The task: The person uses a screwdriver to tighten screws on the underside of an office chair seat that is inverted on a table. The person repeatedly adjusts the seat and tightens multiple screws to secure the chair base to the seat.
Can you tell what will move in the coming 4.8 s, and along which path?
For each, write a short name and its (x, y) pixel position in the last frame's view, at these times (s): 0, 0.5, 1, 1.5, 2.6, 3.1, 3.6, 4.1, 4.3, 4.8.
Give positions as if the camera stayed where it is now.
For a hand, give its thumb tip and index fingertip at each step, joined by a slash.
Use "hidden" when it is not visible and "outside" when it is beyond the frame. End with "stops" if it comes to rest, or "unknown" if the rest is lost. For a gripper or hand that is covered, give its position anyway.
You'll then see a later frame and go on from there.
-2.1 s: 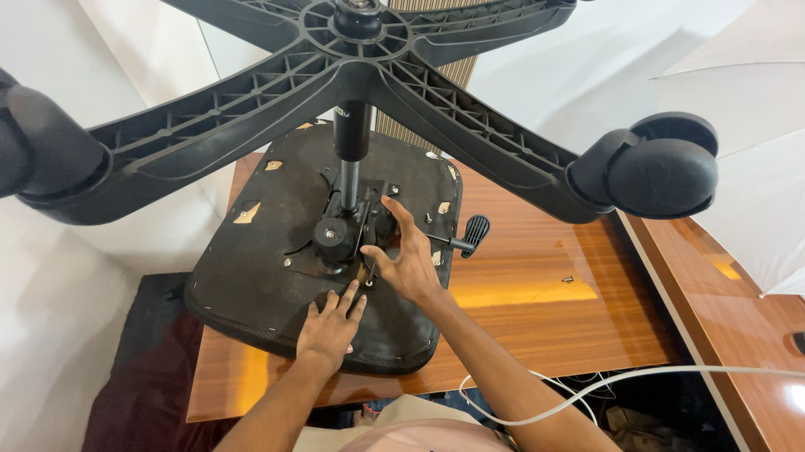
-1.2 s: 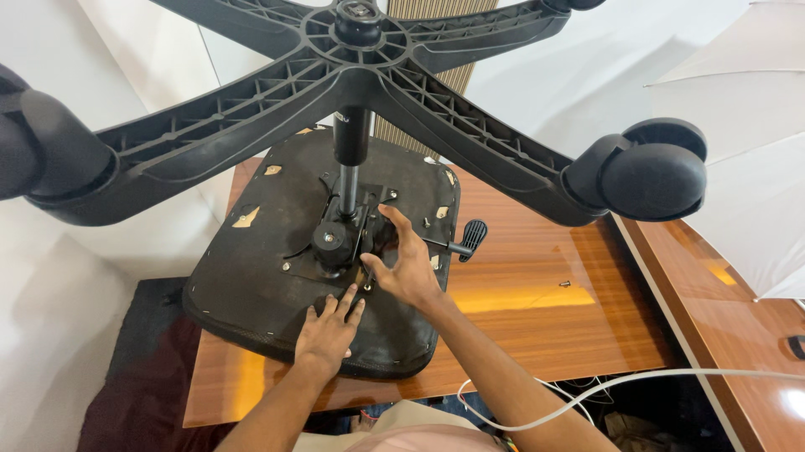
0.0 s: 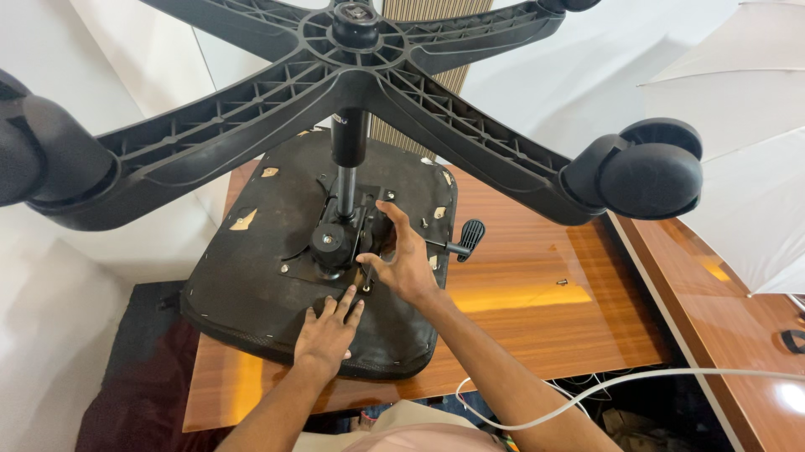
right hand: (358, 257)/(383, 201) (362, 257)/(380, 203) (364, 257)/(390, 201) (374, 255)/(395, 199) (368, 259)/(385, 203) (366, 262)/(392, 207) (376, 259)/(397, 207) (372, 260)/(398, 206) (373, 259)/(387, 207) (360, 261)/(381, 212)

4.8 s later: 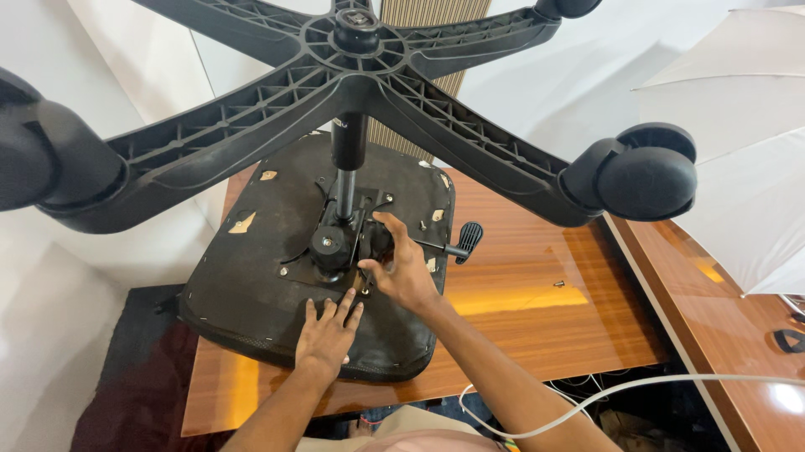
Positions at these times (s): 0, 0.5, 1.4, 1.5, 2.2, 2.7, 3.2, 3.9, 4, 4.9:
black office chair: (346, 195) (346, 195) (346, 195) (346, 195) (344, 190) (345, 196) (358, 179) (335, 184) (340, 185) (349, 180)
black-handled screwdriver: (377, 247) (369, 252) (369, 251) (371, 250) (472, 243) (490, 266) (449, 298) (423, 295) (450, 262) (473, 321)
small silver screw: (365, 293) (365, 292) (363, 294) (364, 296) (302, 256) stops
left hand: (340, 361)/(359, 303) (341, 360)/(359, 302) (340, 361)/(358, 302) (341, 362)/(358, 303) (321, 353)/(299, 338) (325, 335)/(283, 362) (259, 295)/(248, 289) (242, 331)/(200, 325) (260, 351)/(219, 358) (235, 314)/(229, 314)
right hand: (360, 263)/(380, 213) (353, 265)/(369, 220) (353, 271)/(373, 221) (352, 269)/(378, 220) (457, 248)/(459, 232) (449, 263)/(453, 256) (420, 296)/(433, 292) (377, 299)/(393, 300) (415, 257)/(427, 262) (441, 305)/(455, 316)

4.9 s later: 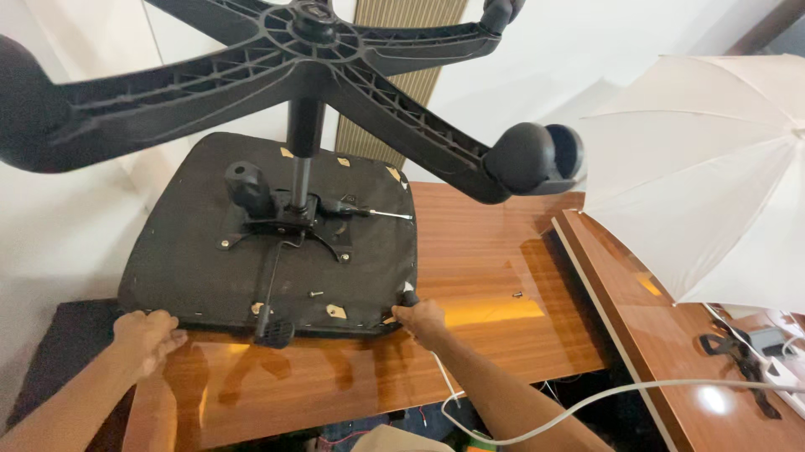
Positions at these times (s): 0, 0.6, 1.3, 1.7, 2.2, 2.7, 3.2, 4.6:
black-handled screwdriver: (424, 326) (440, 319) (386, 270) (391, 274) (389, 275) (390, 271) (388, 271) (354, 280)
small silver screw: (316, 294) (316, 294) hidden hidden hidden hidden hidden (327, 309)
left hand: (174, 321)/(167, 321) (308, 327)/(294, 298) (317, 288)/(320, 288) (312, 304)/(319, 301) (308, 311)/(316, 308) (337, 317)/(338, 306) (326, 316)/(326, 318) (325, 316)/(324, 313)
right hand: (393, 311)/(407, 322) (404, 283)/(408, 289) (378, 270)/(392, 252) (381, 275)/(395, 258) (378, 275)/(393, 257) (376, 271)/(392, 255) (379, 268)/(394, 252) (349, 276)/(359, 248)

